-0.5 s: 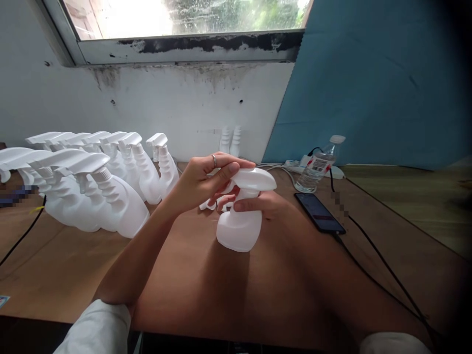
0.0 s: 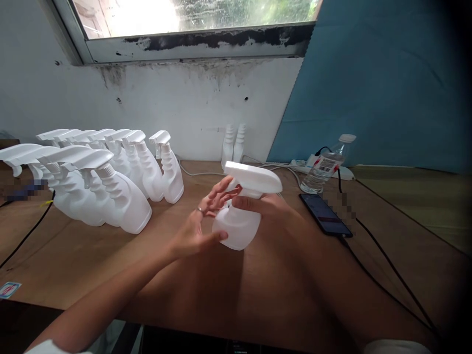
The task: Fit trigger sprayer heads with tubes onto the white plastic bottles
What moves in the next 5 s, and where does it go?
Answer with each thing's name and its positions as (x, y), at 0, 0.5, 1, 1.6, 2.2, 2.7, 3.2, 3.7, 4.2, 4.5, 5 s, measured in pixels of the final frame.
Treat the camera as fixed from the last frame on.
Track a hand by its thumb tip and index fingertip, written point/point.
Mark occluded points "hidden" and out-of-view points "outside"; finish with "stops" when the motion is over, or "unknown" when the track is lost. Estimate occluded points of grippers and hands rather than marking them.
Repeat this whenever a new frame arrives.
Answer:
white spray bottle with fitted trigger head: (240, 211) (158, 195) (152, 191) stops
white trigger sprayer head: (209, 205) (209, 205) (209, 205) (220, 210) (229, 225) (226, 226) (226, 226) (224, 224) (233, 226) stops
small white washer: hidden (248, 210) (248, 210) (244, 217) (237, 219) (231, 223) (229, 226) (225, 223) hidden hidden hidden
thin translucent dip tube: (298, 218) (298, 218) (298, 218) (298, 218) (298, 218) (298, 218) (298, 218) (298, 218) (298, 218) (295, 213) (275, 191)
left hand: (229, 230)/(227, 197) (162, 218)/(149, 208) (192, 225)/(190, 213) (222, 216)/(220, 209) (235, 236)/(233, 220) (233, 236)/(231, 225) (233, 235)/(227, 231) (233, 233)/(224, 220) (233, 234)/(232, 226) (233, 237)/(232, 224) (238, 238)/(237, 226)
right hand: (229, 202)/(219, 194) (255, 197)/(250, 188) (264, 207)/(258, 204) (244, 221)/(243, 223) (244, 223)/(238, 223) (237, 233)/(231, 229) (236, 233)/(228, 226) (238, 234)/(220, 224) (301, 219)/(305, 226) (295, 216)/(300, 221) (252, 216)/(248, 215)

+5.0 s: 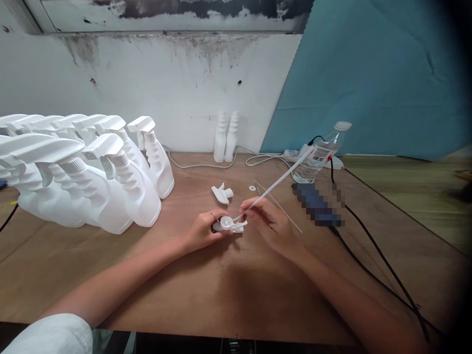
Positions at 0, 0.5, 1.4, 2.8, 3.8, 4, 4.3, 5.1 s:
white plastic bottle: (220, 139) (220, 139) (220, 139) (202, 156) (204, 157) (211, 159) (217, 161) (246, 194)
white trigger sprayer head: (229, 225) (230, 225) (227, 227) (236, 236) (294, 213) (329, 164) (351, 118) (278, 136)
thin translucent dip tube: (274, 184) (263, 181) (235, 182) (231, 185) (254, 173) (265, 161) (278, 131) hidden
left hand: (232, 233)/(231, 220) (233, 233)/(231, 220) (225, 219)/(228, 213) (199, 164)/(194, 155) (194, 166)/(192, 155) (198, 167)/(198, 156) (206, 176)/(202, 163) (232, 217)/(224, 203)
right hand: (248, 211)/(244, 210) (245, 209)/(239, 209) (230, 218)/(235, 228) (232, 241)/(232, 201) (293, 204)/(264, 184) (340, 144)/(291, 159) (388, 94)/(304, 110) (285, 142)/(284, 144)

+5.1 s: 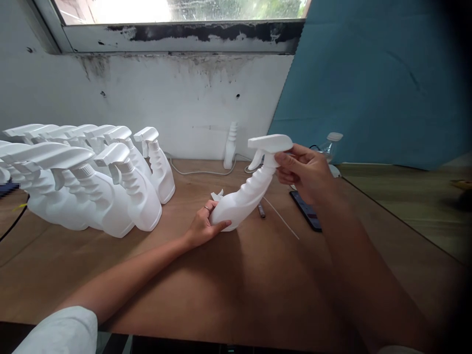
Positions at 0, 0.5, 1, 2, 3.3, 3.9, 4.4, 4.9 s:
white plastic bottle: (241, 200) (236, 206) (233, 206) (233, 213) (235, 213) (199, 196) (174, 184) (174, 184)
white trigger sprayer head: (270, 147) (248, 158) (241, 160) (242, 166) (243, 167) (192, 155) (163, 143) (163, 142)
left hand: (230, 222)/(223, 208) (229, 211)/(222, 189) (242, 162)/(236, 152) (247, 169)/(240, 160) (225, 235)/(222, 219) (194, 220)/(184, 216) (179, 207)/(168, 221) (220, 219)/(220, 205)
right hand: (276, 153)/(276, 154) (253, 169)/(244, 163) (242, 179)/(238, 170) (240, 183)/(238, 174) (223, 184)/(243, 172) (225, 200)/(234, 180) (231, 222)/(228, 215) (246, 205)/(244, 197)

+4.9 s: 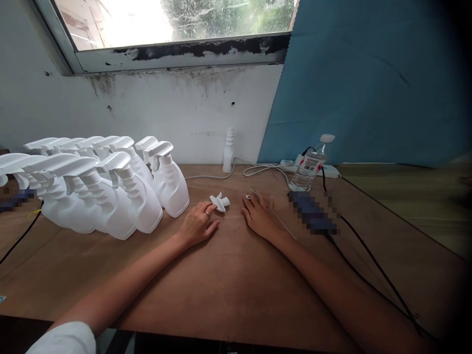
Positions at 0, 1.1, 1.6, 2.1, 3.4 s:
white trigger sprayer head: (220, 203) (223, 215) (225, 215) stops
small white washer: (248, 197) hidden (236, 210) (227, 213) (226, 215)
left hand: (218, 221)/(218, 207) (229, 223)/(227, 210) (233, 225)/(231, 216) stops
right hand: (244, 207)/(242, 199) (242, 212)/(235, 210) (241, 211)/(236, 211) (233, 223)/(227, 221) (232, 222)/(227, 222)

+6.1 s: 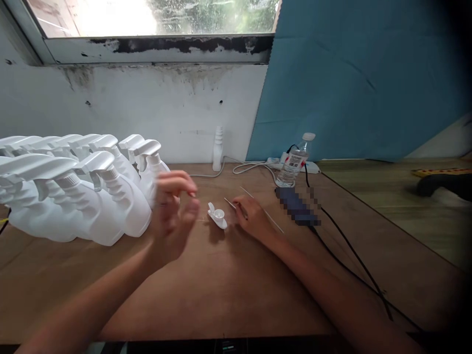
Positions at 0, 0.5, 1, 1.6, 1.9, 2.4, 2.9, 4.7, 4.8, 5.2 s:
white plastic bottle: (218, 149) (218, 149) (218, 149) (218, 149) (218, 149) (218, 149) (218, 148) (221, 175) (224, 177) (227, 177)
white trigger sprayer head: (217, 216) (219, 216) (221, 219) (222, 221) (221, 222) (219, 220) (218, 217) hidden (359, 155) (263, 170)
thin translucent dip tube: (264, 209) (258, 202) (251, 176) (236, 178) (239, 181) (233, 180) (221, 174) hidden (289, 160) hidden
left hand: (196, 202)/(196, 187) (219, 221)/(220, 213) (220, 223)/(221, 215) (220, 224)/(222, 217) (219, 226)/(220, 220) (215, 215)/(214, 208) (221, 169)/(213, 163) (206, 188)/(208, 178) (208, 189)/(210, 178) (210, 188)/(213, 179)
right hand: (237, 207)/(232, 205) (260, 209)/(264, 215) (231, 204)/(228, 201) (222, 210)/(226, 217) (221, 213)/(222, 217) (221, 216)/(219, 217) (220, 223)/(223, 211) unknown

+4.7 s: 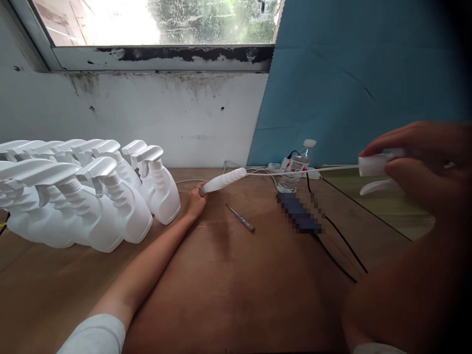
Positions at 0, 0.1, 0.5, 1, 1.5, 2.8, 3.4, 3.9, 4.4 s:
white plastic bottle: (223, 181) (226, 183) (229, 184) (230, 183) (233, 198) (219, 210) (219, 215) stops
white trigger sprayer head: hidden (362, 164) (265, 177) (251, 155) (247, 150) (223, 166) (224, 172) stops
left hand: (207, 193)/(209, 183) (209, 194)/(211, 184) (211, 194)/(214, 184) (220, 197)/(219, 188) (224, 209)/(220, 207) (222, 168)/(220, 164) (222, 172)/(222, 169) (221, 174)/(222, 171) (219, 177)/(217, 172)

